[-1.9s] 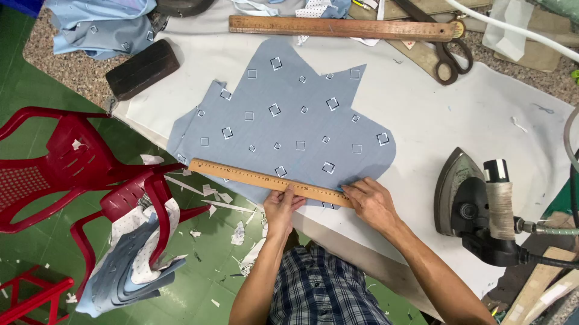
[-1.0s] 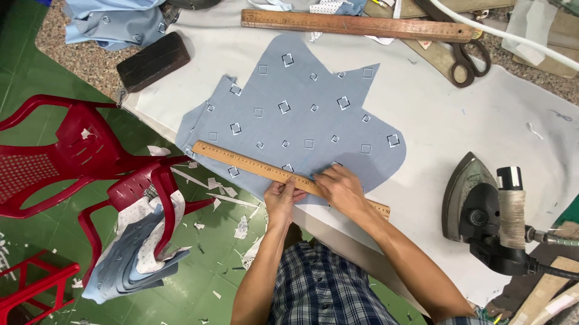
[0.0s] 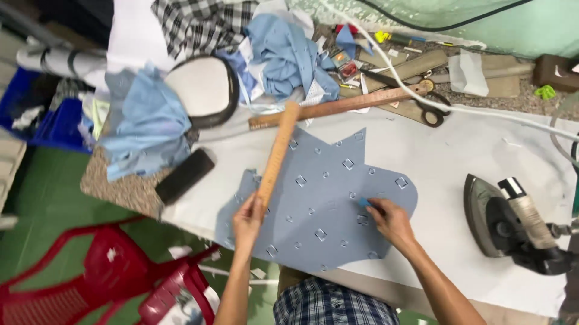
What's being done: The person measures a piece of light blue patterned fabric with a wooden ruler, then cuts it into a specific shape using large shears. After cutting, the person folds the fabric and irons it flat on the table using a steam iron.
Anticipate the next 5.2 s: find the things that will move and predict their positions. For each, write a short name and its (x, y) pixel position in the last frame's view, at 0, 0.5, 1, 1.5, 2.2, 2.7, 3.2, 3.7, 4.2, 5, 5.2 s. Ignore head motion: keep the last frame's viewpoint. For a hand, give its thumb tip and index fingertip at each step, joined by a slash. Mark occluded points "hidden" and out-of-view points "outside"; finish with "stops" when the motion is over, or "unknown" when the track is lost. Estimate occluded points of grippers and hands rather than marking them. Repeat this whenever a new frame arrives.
light wooden ruler: (271, 172) (252, 174) (258, 173) stops
blue tailor's chalk: (364, 203) (302, 175) (309, 170) stops
large dark metal shears: (412, 97) (412, 97) (420, 95) (483, 128) (382, 190) (364, 182) stops
light blue hemmed fabric piece: (149, 117) (149, 117) (149, 117) (149, 117) (149, 117) (142, 125) (226, 235) (307, 179) (302, 198) (295, 240) (296, 238)
left hand: (256, 199)/(257, 191) (255, 176)/(253, 163) (300, 214)/(290, 196) (302, 210)/(291, 192) (284, 210)/(276, 195) (185, 146)/(174, 136) (209, 224)/(214, 210) (205, 190)/(209, 179) (276, 242)/(273, 222) (270, 214)/(272, 195) (262, 207)/(263, 200)
right hand: (370, 209)/(371, 200) (311, 178)/(317, 171) (429, 118)/(433, 100) (464, 160)/(487, 139) (371, 216)/(387, 210) (334, 202)/(341, 187) (254, 211)/(245, 197) (357, 230)/(346, 213) (349, 247)/(346, 237) (345, 237)/(355, 231) (361, 225)/(362, 217)

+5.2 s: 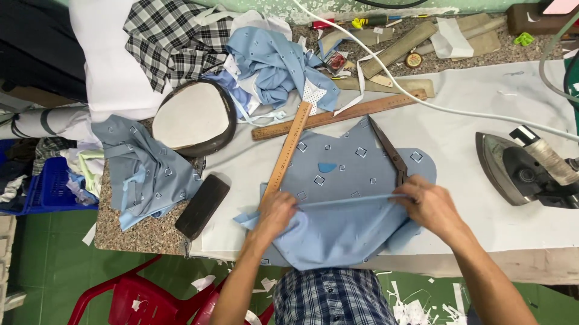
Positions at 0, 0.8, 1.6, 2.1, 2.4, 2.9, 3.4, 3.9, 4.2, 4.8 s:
large dark metal shears: (396, 161) (396, 161) (396, 161) (396, 161) (396, 161) (406, 161) (435, 184) (411, 299) (408, 264) (412, 248)
light blue hemmed fabric piece: (337, 230) (346, 171) (329, 179) (330, 180) (312, 176) (156, 169) (185, 164) stops
left hand: (294, 211)/(293, 204) (277, 208)/(278, 203) (261, 225)/(262, 217) (262, 227)/(260, 218) (321, 230)/(316, 218) (162, 172)/(155, 176) (352, 225)/(348, 202) (348, 217)/(339, 191) stops
right hand: (398, 200)/(396, 192) (402, 196)/(400, 192) (407, 222)/(405, 219) (403, 223)/(403, 219) (320, 247)/(316, 240) (407, 196)/(412, 179) (418, 220)/(436, 204) outside (395, 300)/(387, 296) (399, 283)/(393, 279)

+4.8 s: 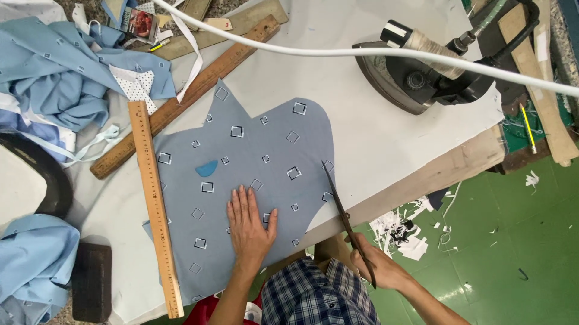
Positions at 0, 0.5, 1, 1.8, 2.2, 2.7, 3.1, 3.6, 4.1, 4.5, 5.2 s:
large grey-blue patterned fabric: (242, 181) (242, 181) (242, 181) (242, 181) (242, 181) (242, 181) (242, 181) (242, 197) (238, 189) stops
large dark metal shears: (346, 218) (339, 206) (333, 185) (330, 152) (427, 32) (384, 9) (376, 116) (374, 131) (361, 133) (350, 138) (335, 154)
left hand: (275, 211)/(248, 190) (275, 210)/(248, 191) (276, 210)/(249, 190) (278, 208)/(251, 188) (282, 209)/(254, 190) (372, 168)/(347, 148) (375, 232)/(348, 231) (343, 181)/(344, 173) (331, 171)/(339, 166) (329, 172)/(337, 166) (333, 175)/(339, 168)
right hand: (351, 251)/(348, 238) (345, 236)/(342, 226) (336, 214)/(338, 213) (327, 186)/(340, 184) (456, 72)/(465, 41) (421, 37)/outside (417, 124)/(401, 112) (409, 123)/(405, 120) (393, 128)/(390, 122) (382, 134)/(379, 125) (363, 156)/(372, 141)

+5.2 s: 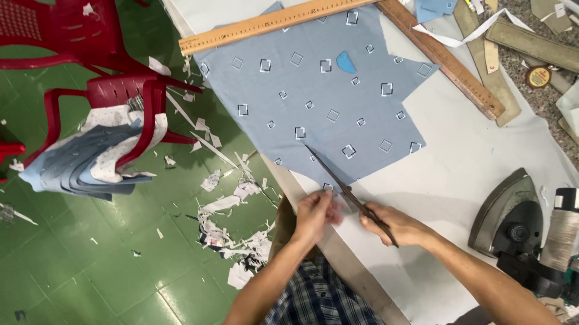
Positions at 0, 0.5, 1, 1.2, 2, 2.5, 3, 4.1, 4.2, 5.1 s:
large grey-blue patterned fabric: (315, 94) (306, 75) (306, 75) (306, 75) (306, 75) (306, 75) (306, 75) (302, 83) (299, 87) (295, 91)
large dark metal shears: (346, 191) (322, 191) (313, 185) (312, 183) (311, 182) (313, 182) (315, 178) (238, 187) (238, 175) (280, 127)
left hand: (328, 192)/(333, 197) (285, 124)/(271, 95) (284, 125)/(269, 95) (284, 125)/(268, 96) (281, 125)/(265, 96) (282, 122)/(267, 93) (284, 125)/(269, 95) (261, 96)/(257, 92) stops
right hand: (359, 218)/(369, 226) (329, 220)/(322, 219) (308, 214)/(310, 211) (306, 212)/(308, 211) (308, 209)/(306, 210) (308, 209)/(309, 214) (310, 204)/(312, 215) (212, 203)/(218, 201) (213, 183)/(226, 178) (250, 129)/(246, 137)

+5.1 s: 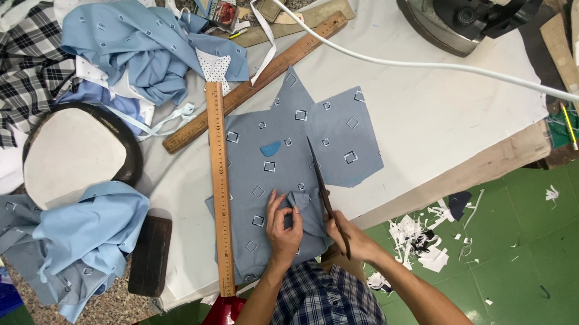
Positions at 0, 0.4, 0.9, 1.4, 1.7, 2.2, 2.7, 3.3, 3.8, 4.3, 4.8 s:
large grey-blue patterned fabric: (288, 170) (288, 170) (286, 168) (284, 165) (283, 182) (265, 190) stops
large dark metal shears: (325, 193) (322, 178) (314, 147) (331, 150) (418, 137) (432, 114) (436, 115) (397, 132) (379, 138) (361, 143) (367, 118)
left hand: (296, 208)/(292, 212) (295, 208)/(292, 213) (296, 209)/(293, 213) (299, 210)/(296, 210) (319, 212)/(304, 202) (390, 194)/(357, 183) (381, 199)/(349, 199) (371, 175)/(335, 182) (369, 176)/(334, 183) (368, 178)/(333, 183) (333, 188)/(310, 188)
right hand: (327, 223)/(326, 223) (325, 202)/(320, 208) (316, 166)/(316, 180) (341, 166)/(339, 183) (437, 161)/(430, 169) (472, 123)/(464, 120) (478, 110)/(470, 110) (434, 134)/(423, 131) (414, 141)/(405, 137) (392, 147)/(389, 146) (399, 133)/(388, 129)

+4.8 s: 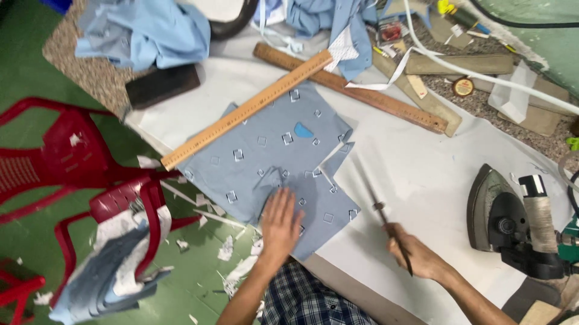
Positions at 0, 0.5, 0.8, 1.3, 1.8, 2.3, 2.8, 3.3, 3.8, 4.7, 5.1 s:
large grey-blue patterned fabric: (265, 158) (265, 158) (265, 158) (265, 158) (260, 164) (255, 168) (256, 171) (263, 235) outside stops
blue tailor's chalk: (303, 130) (324, 152) (327, 164) (405, 173) stops
large dark metal shears: (379, 209) (421, 185) (420, 194) (421, 197) (406, 228) (313, 218) (357, 225) (384, 254) (383, 247) (383, 244) (386, 250)
small pocket-shaped patterned fabric piece: hidden (314, 233) (314, 233) (314, 233) (314, 233) (314, 233) (314, 233) (314, 233) (313, 232) (311, 231) (357, 196)
left hand: (303, 214)/(292, 195) (313, 153)/(318, 141) (328, 163)/(332, 150) (383, 182)/(386, 169) (282, 175)/(286, 148) (271, 177)/(277, 154) (249, 186)/(247, 147) (293, 139)/(297, 138) (322, 214)/(324, 210) (334, 229)/(353, 205) (352, 168)/(356, 167)
right hand: (385, 242)/(381, 234) (401, 214)/(419, 205) (395, 218)/(415, 214) (394, 219)/(416, 217) (381, 243)/(406, 240) (309, 239)/(296, 242) (326, 241)/(332, 236) (363, 259)/(354, 264) (352, 251)/(361, 259) (353, 247)/(361, 255) (354, 253)/(363, 260)

